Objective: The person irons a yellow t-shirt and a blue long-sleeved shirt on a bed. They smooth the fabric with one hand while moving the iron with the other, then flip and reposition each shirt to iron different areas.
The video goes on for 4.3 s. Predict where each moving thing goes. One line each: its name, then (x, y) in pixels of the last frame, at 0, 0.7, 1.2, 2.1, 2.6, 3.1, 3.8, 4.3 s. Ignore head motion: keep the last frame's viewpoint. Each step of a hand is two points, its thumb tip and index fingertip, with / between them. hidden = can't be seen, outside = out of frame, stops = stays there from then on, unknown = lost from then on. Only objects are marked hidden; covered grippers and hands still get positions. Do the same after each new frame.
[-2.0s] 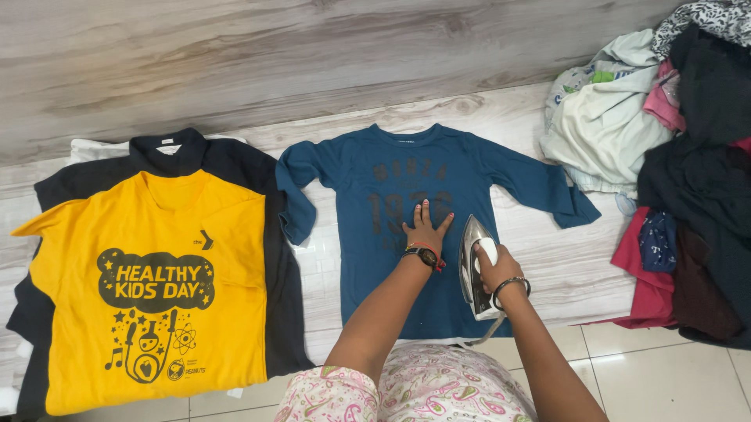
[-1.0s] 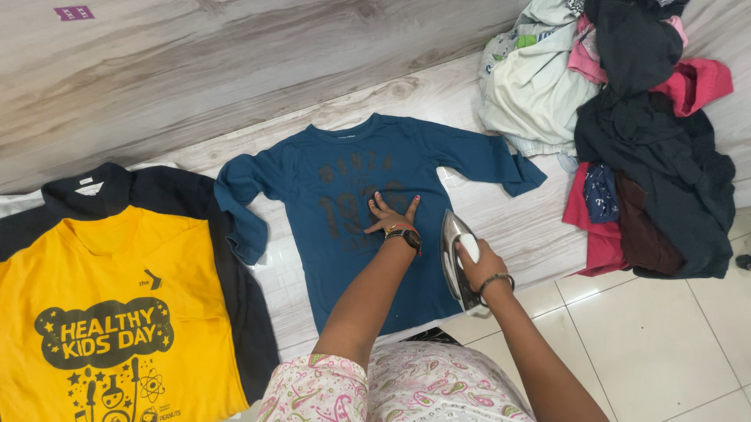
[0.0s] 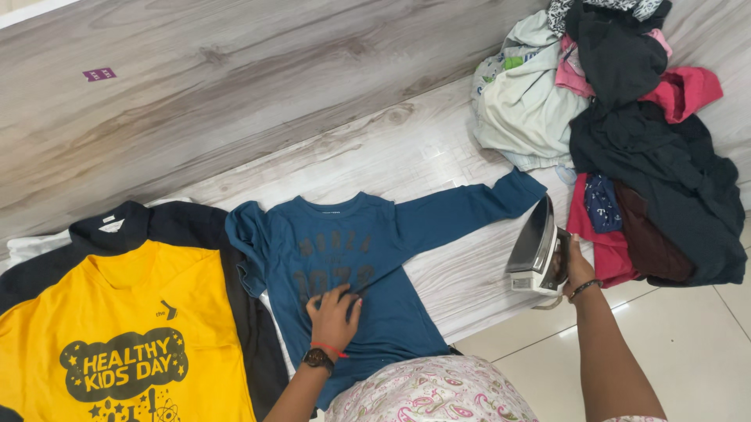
blue long-sleeved shirt: (340, 287) (351, 291) (343, 287) (328, 322) (305, 320) (347, 337) (324, 267) (327, 277)
left hand: (359, 303)/(355, 295) (321, 221)/(317, 210) (387, 236)/(388, 242) (300, 298)/(325, 293) (158, 399)/(186, 374) (141, 308)/(163, 292) (334, 324)/(314, 296) (367, 229)/(354, 205)
right hand: (574, 232)/(554, 245) (590, 234)/(596, 234) (422, 233)/(425, 222) (368, 242)/(361, 239) (530, 200)/(530, 192) (511, 176)/(506, 160) (388, 302)/(384, 285) (436, 232)/(441, 223)

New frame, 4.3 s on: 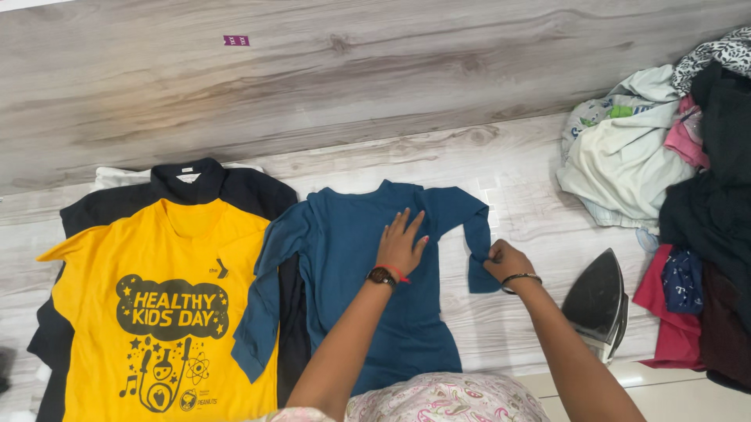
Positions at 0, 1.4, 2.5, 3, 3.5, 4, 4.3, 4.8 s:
blue long-sleeved shirt: (370, 275) (359, 294) stops
clothes iron: (598, 305) (598, 305) (598, 305) (575, 307) (476, 264) (410, 227) (430, 233) (469, 239)
left hand: (423, 241)/(416, 214) (373, 254)/(354, 224) (398, 244)/(374, 208) (388, 237)/(375, 209) (392, 245)/(373, 209) (383, 249)/(371, 215) (384, 243)/(375, 211) (419, 242)/(401, 210)
right hand: (487, 263)/(494, 256) (563, 230)/(558, 229) (631, 313)/(637, 311) (596, 310)/(596, 319) (493, 257)/(492, 268) (406, 214)/(421, 217) (425, 218)/(440, 223) (464, 228)/(480, 235)

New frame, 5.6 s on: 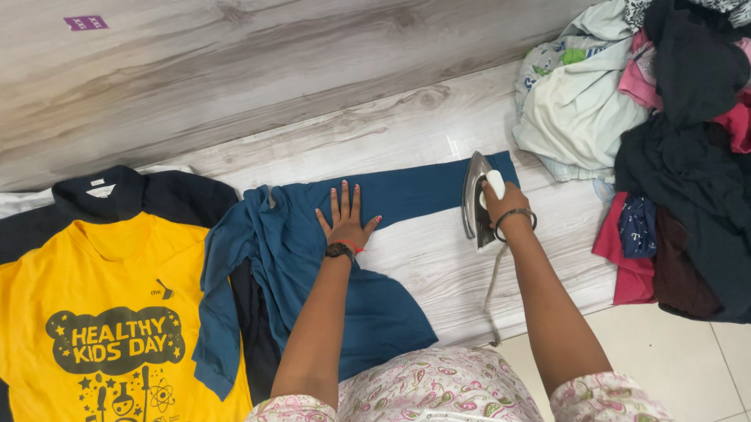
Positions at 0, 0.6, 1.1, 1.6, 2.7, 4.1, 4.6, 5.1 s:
blue long-sleeved shirt: (323, 279) (324, 275) (387, 223) (449, 220) (481, 221) (449, 238) (452, 238) (457, 232)
clothes iron: (481, 200) (523, 245) (574, 317) (569, 307) (539, 314) (324, 302) (364, 255) (386, 247)
left hand: (381, 217)/(356, 185) (373, 234)/(352, 205) (494, 178)/(466, 149) (469, 271)/(463, 239) (439, 197)/(425, 167) (292, 321)/(275, 303) (294, 318)/(266, 302) (289, 321)/(265, 303)
right hand: (484, 181)/(497, 195) (535, 234)/(534, 250) (584, 320)/(581, 331) (579, 312)/(578, 325) (551, 312)/(551, 327) (310, 305)/(328, 285) (351, 248)/(374, 246) (373, 235)/(395, 240)

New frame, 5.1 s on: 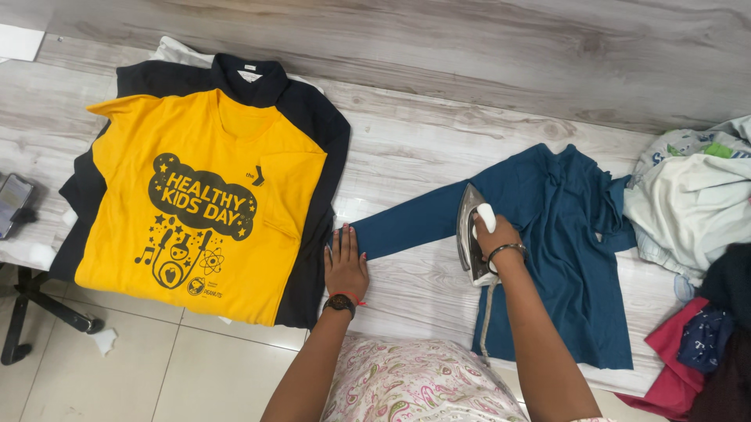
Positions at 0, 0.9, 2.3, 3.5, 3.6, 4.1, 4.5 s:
blue long-sleeved shirt: (557, 249) (565, 251) (482, 237) (475, 234) stops
clothes iron: (478, 232) (492, 215) (472, 270) (507, 275) (510, 296) (534, 285) (602, 338)
left hand: (361, 254)/(350, 229) (428, 275)/(419, 242) (432, 292)/(425, 254) (418, 266)/(430, 209) (419, 267)/(429, 211) (427, 269)/(430, 207) (441, 250)/(437, 203)
right hand: (475, 215)/(487, 231) (493, 196)/(500, 215) (468, 262)/(483, 261) (506, 259)/(522, 269) (511, 280)/(523, 294) (539, 268)/(546, 285) (597, 318)/(609, 338)

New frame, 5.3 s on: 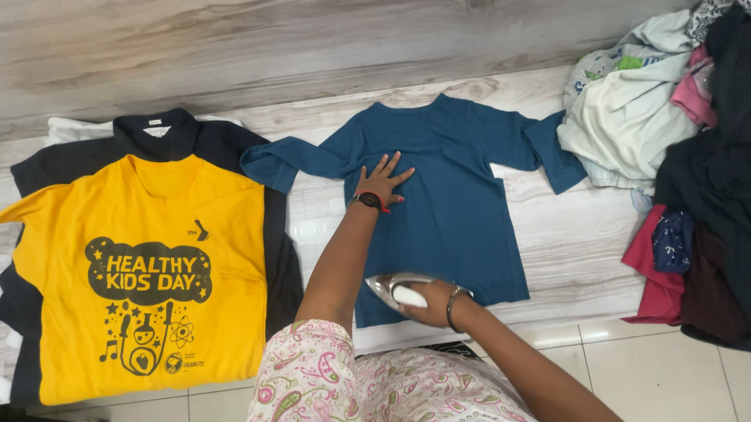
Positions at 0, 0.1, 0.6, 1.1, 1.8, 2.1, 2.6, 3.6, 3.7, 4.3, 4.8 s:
blue long-sleeved shirt: (428, 199) (429, 195) (423, 200) (428, 199) (426, 219) (429, 218) (427, 217) (425, 218) (424, 218) (427, 220) (435, 219)
clothes iron: (411, 297) (414, 303) (457, 256) (547, 276) (423, 201) (408, 189) (433, 190) (485, 216) (493, 205) (551, 224) (608, 244)
left hand: (402, 199)/(414, 167) (403, 199)/(416, 166) (400, 246)/(390, 221) (404, 269)/(392, 240) (381, 187)/(374, 161) (380, 197)/(369, 169) (381, 197)/(370, 169) unknown
right hand: (403, 303)/(408, 291) (407, 319)/(411, 306) (447, 250)/(462, 246) (548, 262)/(558, 280) (415, 191)/(429, 187) (399, 178)/(415, 176) (427, 177)/(443, 177) (481, 203)/(495, 213) (490, 190)/(503, 201) (559, 215)/(567, 226) (645, 236)/(618, 243)

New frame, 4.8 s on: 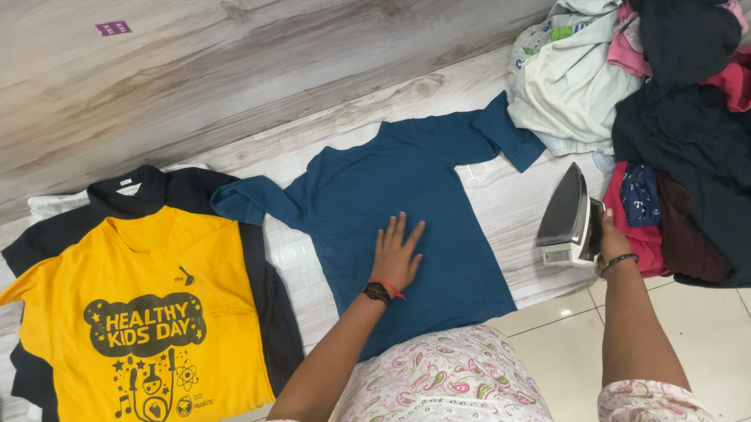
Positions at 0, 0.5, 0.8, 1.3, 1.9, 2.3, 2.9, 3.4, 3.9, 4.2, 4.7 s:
blue long-sleeved shirt: (397, 231) (389, 232) (359, 240) (330, 259) (308, 312) outside outside outside (148, 338) (141, 352) (131, 336)
left hand: (419, 257)/(422, 223) (438, 301)/(451, 288) (375, 311)/(374, 309) (375, 251)/(372, 262) (277, 369)/(293, 371) outside unknown
right hand: (609, 203)/(588, 214) (607, 209)/(612, 209) (490, 178)/(492, 159) (388, 320)/(376, 303) (351, 249)/(333, 238) (303, 245)/(304, 234) outside (162, 316)/(167, 317) (189, 257)/(200, 258) (184, 251)/(194, 250) (185, 265)/(169, 240)

